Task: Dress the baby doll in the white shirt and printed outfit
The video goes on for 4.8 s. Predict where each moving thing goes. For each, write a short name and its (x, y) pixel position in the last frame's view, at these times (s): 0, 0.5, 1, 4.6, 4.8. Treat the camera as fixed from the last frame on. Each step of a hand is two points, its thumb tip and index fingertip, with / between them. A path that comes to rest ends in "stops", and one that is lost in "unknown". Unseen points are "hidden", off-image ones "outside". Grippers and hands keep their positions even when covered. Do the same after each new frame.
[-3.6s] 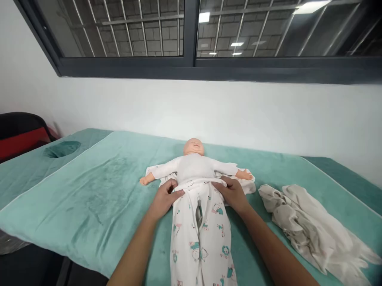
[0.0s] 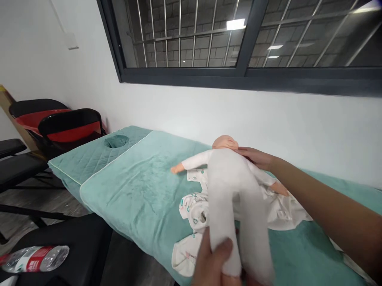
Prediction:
baby doll: (230, 173) (170, 150) (171, 155) stops
left hand: (231, 239)/(227, 222) (150, 170)/(157, 176) (154, 189)/(153, 178) (255, 212)/(270, 210) (256, 212)/(269, 209)
right hand: (231, 150)/(226, 153) (180, 138)/(180, 140) (226, 168)/(237, 171) outside outside

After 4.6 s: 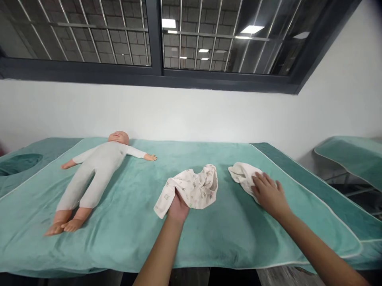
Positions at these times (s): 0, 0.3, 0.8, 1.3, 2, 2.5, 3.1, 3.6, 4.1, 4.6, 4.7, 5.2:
white wrap shirt with pale print: (248, 176) (263, 183) (253, 191) (241, 201) (178, 214) (178, 226) (171, 237) (184, 239) (194, 213) (178, 224) (183, 220) (185, 221)
cream baby pants with pale print: (191, 188) (195, 189) (209, 178) (228, 165) (274, 216) stops
right hand: (254, 186)/(250, 178) (242, 183)/(241, 171) unknown

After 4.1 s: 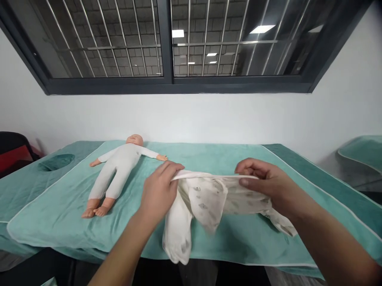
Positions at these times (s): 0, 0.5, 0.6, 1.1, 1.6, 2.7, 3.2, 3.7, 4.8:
white wrap shirt with pale print: (203, 200) (190, 207) (194, 208) (195, 214) (179, 257) (193, 205) (198, 196) (191, 182) (189, 175)
left hand: (176, 179)/(188, 172) (183, 154)/(185, 155) (194, 159)/(200, 159) (203, 236)/(190, 238) (194, 236)/(175, 247) (139, 186)/(150, 171) (152, 187)/(150, 188) (168, 160)/(163, 162) (182, 168)/(180, 160)
right hand: (232, 183)/(231, 176) outside/(185, 274) outside/(164, 283) outside (195, 231)/(174, 223) (234, 179)/(224, 166) (248, 180)/(238, 178) (212, 160)/(213, 162) (192, 168)/(198, 156)

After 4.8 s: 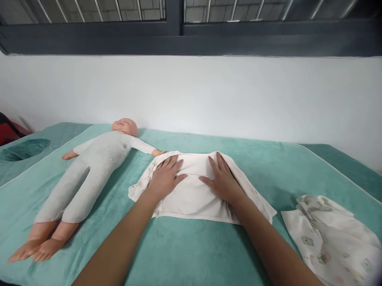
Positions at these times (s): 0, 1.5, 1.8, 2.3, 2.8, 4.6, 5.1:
white wrap shirt with pale print: (196, 187) (197, 200) (197, 197) (199, 196) (200, 190) (199, 195) (197, 197)
left hand: (186, 175)/(183, 161) (133, 200)/(136, 197) (137, 184)/(138, 183) (126, 173)/(126, 167) (222, 249)/(227, 236) (152, 175)/(154, 170) (148, 173)/(147, 174)
right hand: (201, 176)/(210, 157) (248, 190)/(245, 187) (249, 192)/(251, 197) (275, 176)/(272, 174) (263, 184)/(269, 188) (277, 172)/(280, 165) (250, 175)/(248, 170)

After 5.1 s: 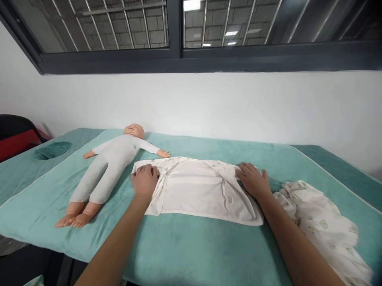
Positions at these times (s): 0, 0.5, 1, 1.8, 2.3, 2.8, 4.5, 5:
left hand: (154, 168)/(154, 169) (152, 171)/(153, 166) (152, 171)/(154, 166) (154, 173)/(155, 171) (148, 204)/(154, 202) (153, 202)/(156, 207) (92, 163)/(98, 166) (98, 159)/(112, 167)
right hand: (240, 170)/(239, 166) (257, 164)/(258, 165) (256, 163)/(256, 162) (239, 171)/(236, 166) (237, 196)/(238, 192) (240, 196)/(239, 192) unknown

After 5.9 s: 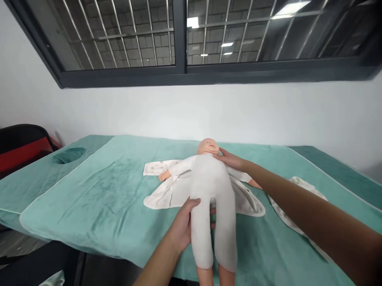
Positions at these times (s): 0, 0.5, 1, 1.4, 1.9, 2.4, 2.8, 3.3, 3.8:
baby doll: (210, 178) (210, 178) (205, 176) (205, 173) (207, 174) (211, 176) (203, 170) stops
white wrap shirt with pale print: (182, 189) (180, 185) (176, 183) (177, 176) (178, 176) (181, 184) (228, 188) (229, 184) (231, 185)
left hand: (200, 200)/(204, 197) (177, 165)/(177, 165) (175, 173)/(176, 174) (170, 157)/(169, 158) (188, 167)/(188, 168) (185, 164)/(185, 163) (194, 150)/(194, 150) (192, 173)/(189, 171) (220, 194)/(219, 193)
right hand: (213, 155)/(213, 149) (187, 165)/(186, 160) (179, 174)/(179, 173) (183, 164)/(189, 168) (195, 156)/(196, 161) (221, 158)/(221, 167) (205, 160)/(203, 158) (209, 162)/(208, 159) (217, 170)/(216, 162)

